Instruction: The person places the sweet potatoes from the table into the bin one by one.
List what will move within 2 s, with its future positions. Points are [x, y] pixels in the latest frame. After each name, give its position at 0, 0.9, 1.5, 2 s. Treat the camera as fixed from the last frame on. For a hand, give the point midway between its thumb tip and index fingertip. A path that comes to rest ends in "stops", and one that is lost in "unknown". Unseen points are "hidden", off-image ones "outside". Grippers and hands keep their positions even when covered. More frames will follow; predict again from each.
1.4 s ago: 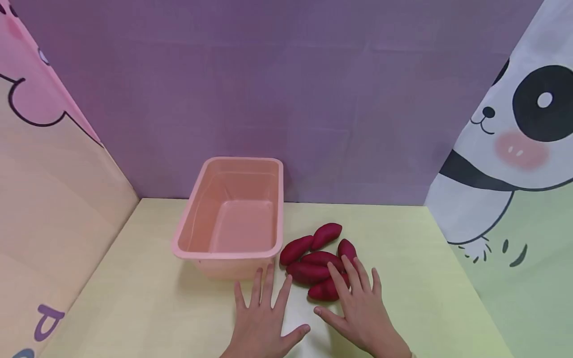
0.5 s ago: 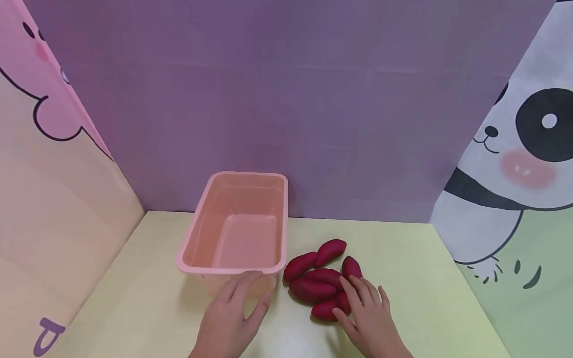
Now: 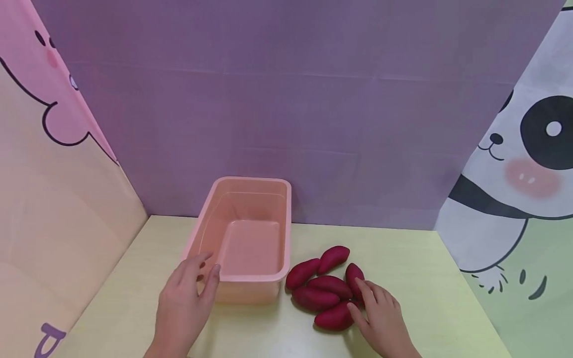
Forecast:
left hand: [209, 260] [180, 251] stops
right hand: [343, 288] [354, 288] stops

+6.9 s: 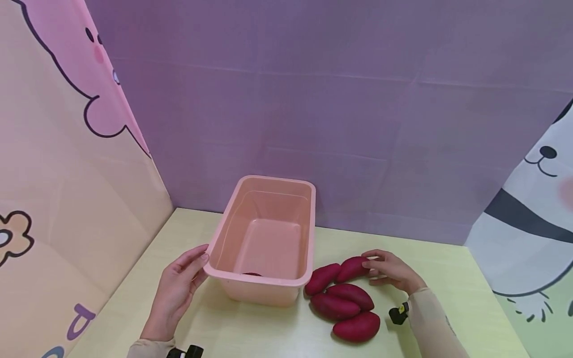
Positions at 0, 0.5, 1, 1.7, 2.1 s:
purple sweet potato: [353, 268] [352, 269] [360, 257] [346, 222] hidden
right hand: [352, 258] [353, 259] [361, 250] [349, 216] unknown

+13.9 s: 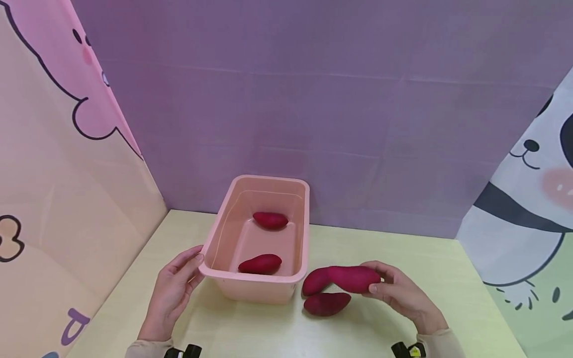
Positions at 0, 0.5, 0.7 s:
purple sweet potato: [354, 278] [309, 222] hidden
right hand: [353, 275] [307, 220] unknown

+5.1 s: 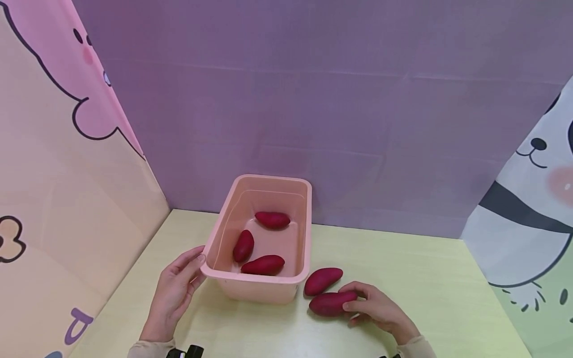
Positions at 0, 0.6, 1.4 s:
purple sweet potato: [333, 303] [340, 260] [272, 205]
right hand: [331, 297] [340, 258] [273, 202]

